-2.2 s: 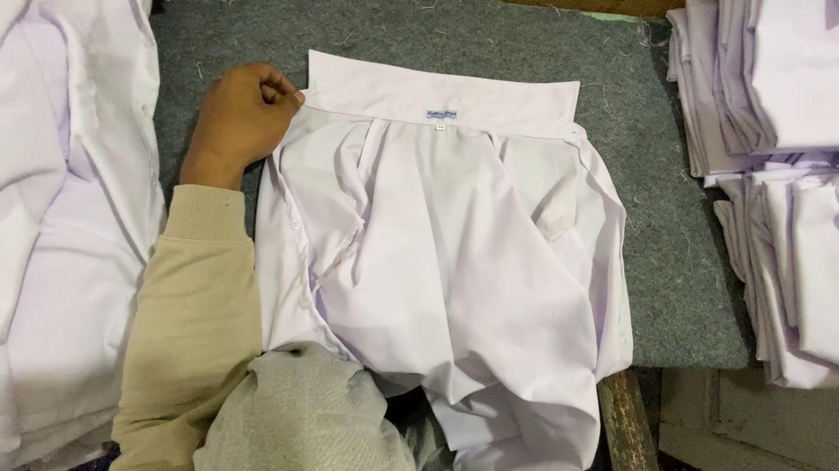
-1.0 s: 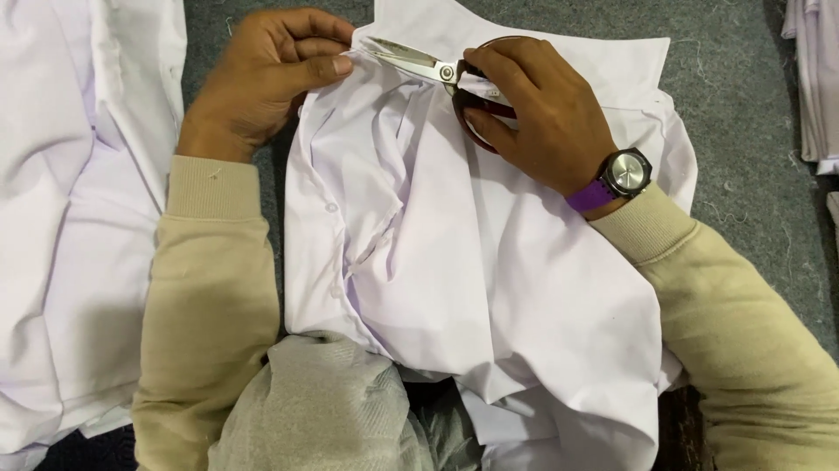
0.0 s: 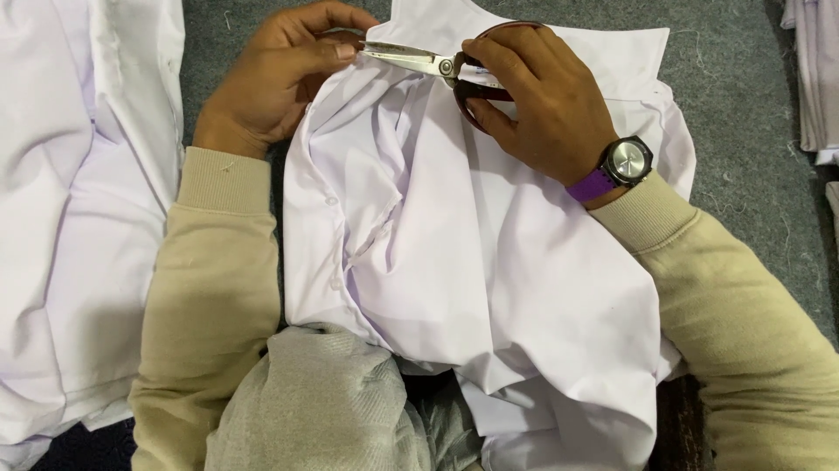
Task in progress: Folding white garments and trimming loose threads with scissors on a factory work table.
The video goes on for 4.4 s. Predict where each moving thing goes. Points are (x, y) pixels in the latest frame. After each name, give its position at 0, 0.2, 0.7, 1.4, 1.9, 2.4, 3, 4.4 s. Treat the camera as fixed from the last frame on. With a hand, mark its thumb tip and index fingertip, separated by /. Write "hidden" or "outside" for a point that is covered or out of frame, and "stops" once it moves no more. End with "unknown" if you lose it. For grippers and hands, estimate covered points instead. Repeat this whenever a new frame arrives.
red-handled scissors: (455, 69) (456, 69) (460, 67) (465, 61) (467, 58) stops
left hand: (359, 54)/(372, 29) (365, 63)/(380, 23) (372, 65)/(384, 21) (376, 45)/(367, 20) (378, 43)/(374, 22) (383, 47)/(382, 28) (390, 48)/(390, 27) (379, 38)/(383, 28)
right hand: (470, 88)/(469, 47) (473, 88)/(471, 46) (476, 88)/(475, 41) (482, 79)/(482, 36) (482, 77)/(485, 35) (485, 73)/(488, 34) (488, 62)/(491, 32) (490, 66)/(492, 33)

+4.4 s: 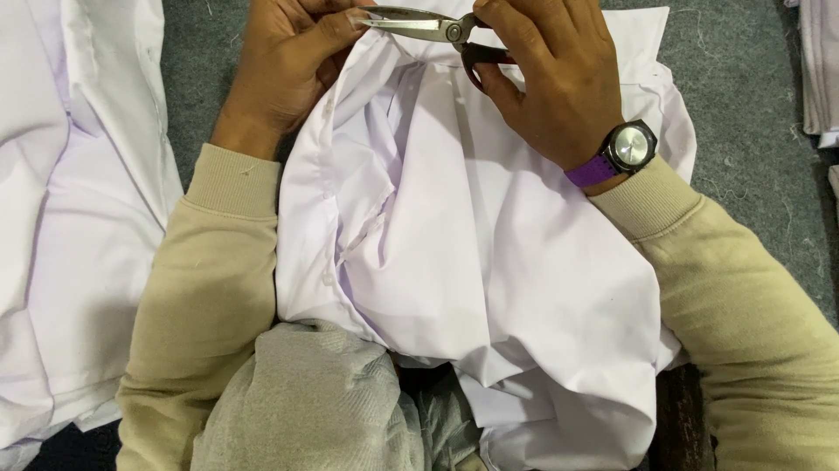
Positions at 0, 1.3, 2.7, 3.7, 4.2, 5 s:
red-handled scissors: (461, 34) (460, 37) (458, 37) (637, 6) outside outside
left hand: (367, 20)/(371, 9) (370, 21)/(375, 16) (371, 25)/(376, 14) (313, 29)/(307, 6) (394, 41)/outside (501, 120)/(502, 62)

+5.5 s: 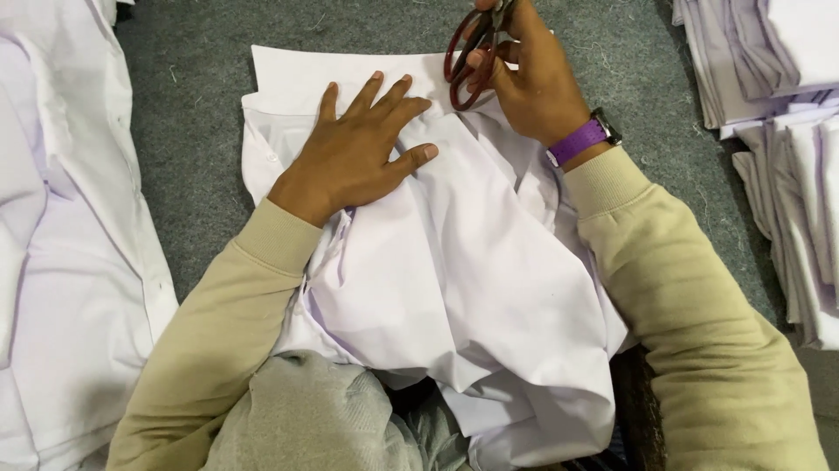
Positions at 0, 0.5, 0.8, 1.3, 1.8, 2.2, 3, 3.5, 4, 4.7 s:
red-handled scissors: (488, 37) (618, 32) stops
left hand: (434, 148)/(428, 105) (436, 150)/(428, 95) (470, 125)/(460, 82) (365, 80)/(349, 48) (324, 72)/(276, 32) (414, 114)/(410, 66) (287, 80)/(251, 45) (275, 74)/(258, 67) (273, 85)/(243, 20) (262, 88)/(267, 65)
right hand: (486, 51)/(484, 13) (618, 35)/(638, 24) (483, 94)/(477, 57) (461, 98)/(479, 61) (472, 81)/(506, 47) (416, 113)/(415, 69) (549, 59)/(562, 39) (541, 69)/(561, 43) (543, 77)/(556, 25) (545, 79)/(542, 49)

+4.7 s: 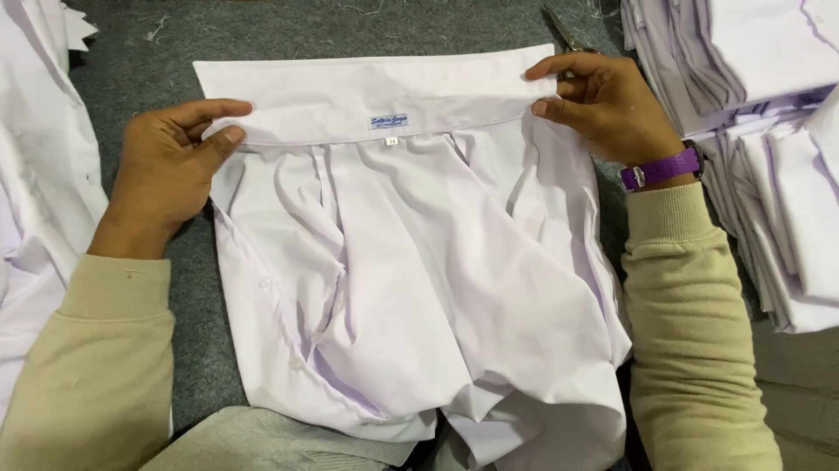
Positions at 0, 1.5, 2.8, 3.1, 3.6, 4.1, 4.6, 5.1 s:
left hand: (245, 132)/(250, 108) (236, 113)/(229, 111) (250, 120)/(252, 119) (249, 121)/(249, 119) (257, 128)/(258, 124) (256, 127)/(258, 125) (245, 119)/(243, 115) (235, 112)/(236, 107)
right hand: (530, 108)/(524, 81) (521, 97)/(519, 96) (513, 101)/(526, 125) (503, 107)/(501, 125) (503, 107)/(501, 120) (502, 106)/(502, 121) (510, 103)/(506, 111) (505, 102)/(504, 109)

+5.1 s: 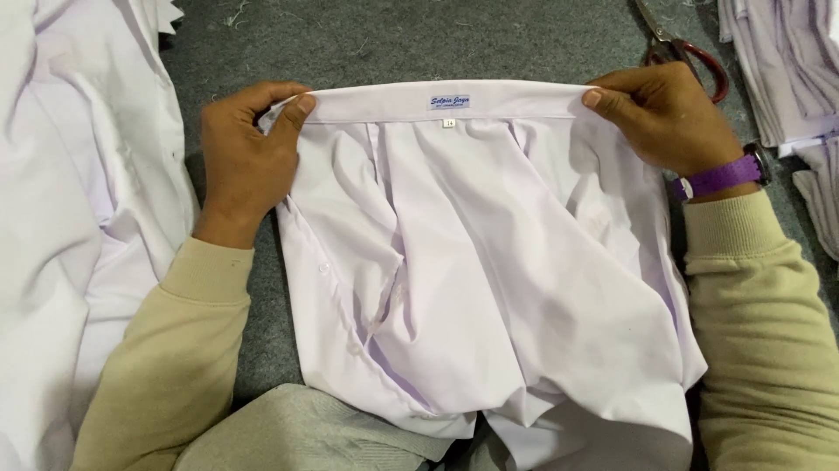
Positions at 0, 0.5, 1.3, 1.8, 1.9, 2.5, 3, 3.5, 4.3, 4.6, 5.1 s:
white collared shirt: (480, 256) (473, 259) (470, 262) (474, 260) (475, 260) (472, 268) (472, 270) (473, 262) (475, 275) stops
left hand: (310, 96)/(311, 92) (375, 139)/(363, 134) (346, 111)/(336, 124) (330, 130)/(322, 114) (331, 135)/(324, 116) (317, 172)/(319, 165) (358, 166)/(341, 138) (321, 120)/(290, 89) (405, 203)/(416, 140) (412, 224)/(409, 150) (414, 210)/(407, 138)
right hand: (586, 97)/(582, 104) (432, 147)/(435, 117) (561, 122)/(582, 117) (592, 118)/(601, 97) (590, 124)/(599, 104) (607, 158)/(607, 150) (575, 159)/(584, 120) (602, 89)/(641, 77) (517, 180)/(513, 124) (490, 221)/(468, 160) (578, 129)/(568, 99)

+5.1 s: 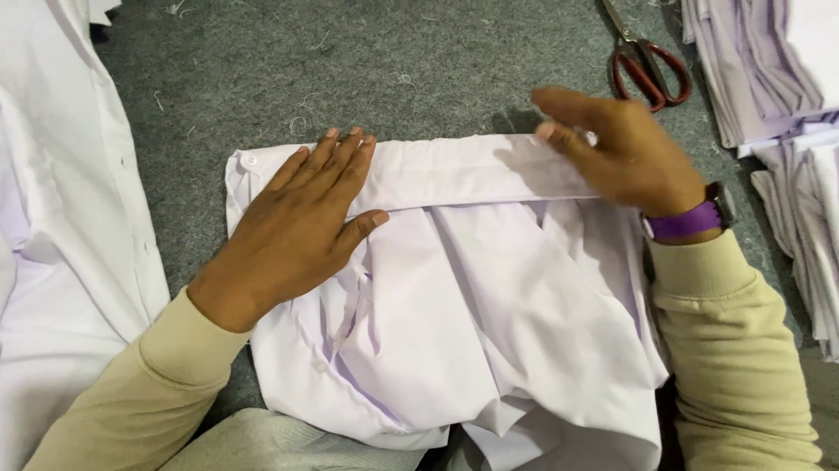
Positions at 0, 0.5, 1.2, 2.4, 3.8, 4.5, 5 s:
red-handled scissors: (636, 50) (636, 54) (636, 54) (564, 76) (501, 120) (501, 119) (465, 169)
left hand: (379, 218)/(370, 143) (358, 175)/(362, 141) (373, 156)/(370, 165) (365, 210)/(373, 168) (215, 107)/(242, 84) (275, 168)/(279, 126) (359, 183)/(360, 154)
right hand: (542, 132)/(532, 101) (605, 74)/(619, 56) (598, 78)/(627, 53) (549, 103)/(597, 53) (519, 141)/(524, 96) (521, 139)/(525, 96) (483, 183)/(492, 138)

